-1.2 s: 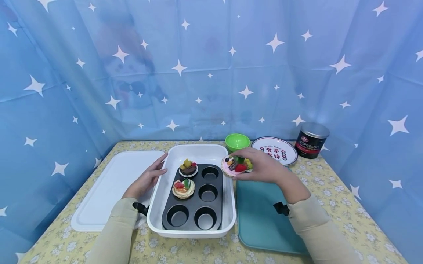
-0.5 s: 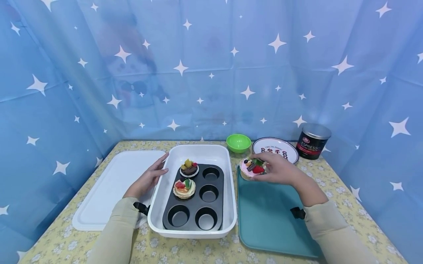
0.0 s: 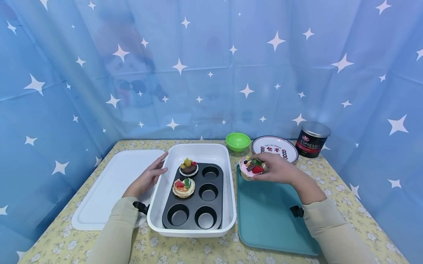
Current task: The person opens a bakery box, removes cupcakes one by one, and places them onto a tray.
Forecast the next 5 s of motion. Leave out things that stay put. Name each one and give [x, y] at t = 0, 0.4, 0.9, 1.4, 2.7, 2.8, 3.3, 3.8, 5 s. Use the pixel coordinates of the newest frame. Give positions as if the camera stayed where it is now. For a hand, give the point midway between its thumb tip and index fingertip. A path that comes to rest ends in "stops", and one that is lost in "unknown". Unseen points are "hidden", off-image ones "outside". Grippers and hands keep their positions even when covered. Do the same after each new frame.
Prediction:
pink frosted cupcake with strawberry: [252, 169] [252, 174] [251, 181] stops
right hand: [256, 170] [255, 174] [254, 180] [254, 182] [251, 176] [249, 175] [230, 176] [202, 183] [185, 190]

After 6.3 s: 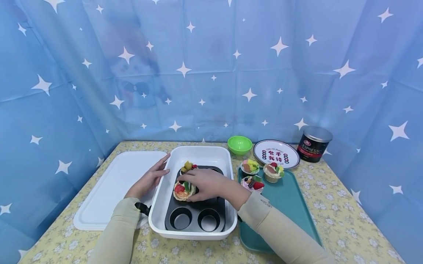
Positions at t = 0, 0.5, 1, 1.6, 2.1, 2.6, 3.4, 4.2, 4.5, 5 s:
cream frosted cupcake with red fruit and green leaf: [184, 191] [185, 188] [188, 188] [190, 186] [198, 181] [211, 177] [236, 171] [272, 170] [275, 174] [277, 181]
right hand: [187, 191] [187, 187] [190, 188] [193, 187] [202, 181] [216, 177] [240, 170] [278, 167] [281, 171] [282, 179]

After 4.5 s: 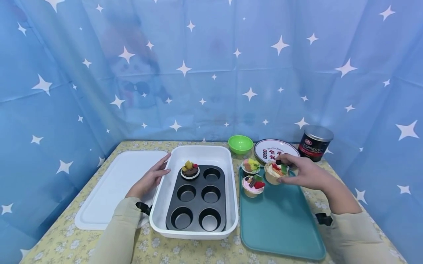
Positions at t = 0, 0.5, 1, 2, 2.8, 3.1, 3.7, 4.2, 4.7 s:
cream frosted cupcake with red fruit and green leaf: [276, 173] [278, 181] [276, 185] [275, 188] stops
right hand: [281, 170] [283, 178] [282, 182] [280, 185] [281, 178] [279, 177] [275, 176] [254, 171] [226, 170]

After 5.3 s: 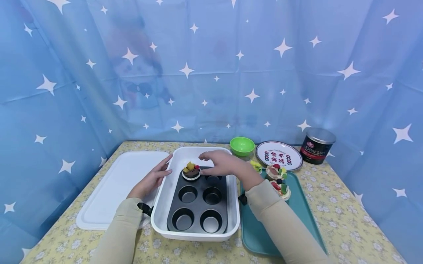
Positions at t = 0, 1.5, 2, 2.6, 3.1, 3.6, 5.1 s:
right hand: [204, 166] [190, 167] [193, 171] [194, 173] [194, 173] [195, 172] [193, 167]

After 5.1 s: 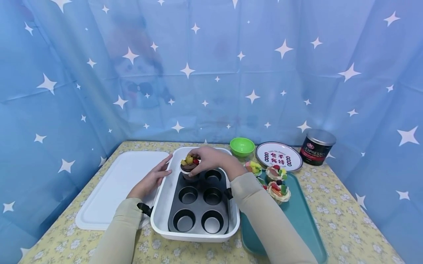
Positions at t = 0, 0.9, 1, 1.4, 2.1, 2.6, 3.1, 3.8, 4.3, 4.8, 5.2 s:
chocolate cupcake with yellow fruit: [191, 164] [196, 164] [197, 165] [205, 167] [225, 170] [243, 177] [251, 186] [257, 202] [256, 210] stops
right hand: [193, 168] [198, 168] [199, 168] [207, 170] [228, 174] [245, 179] [254, 186] [262, 202] [260, 208] [260, 212] [260, 212]

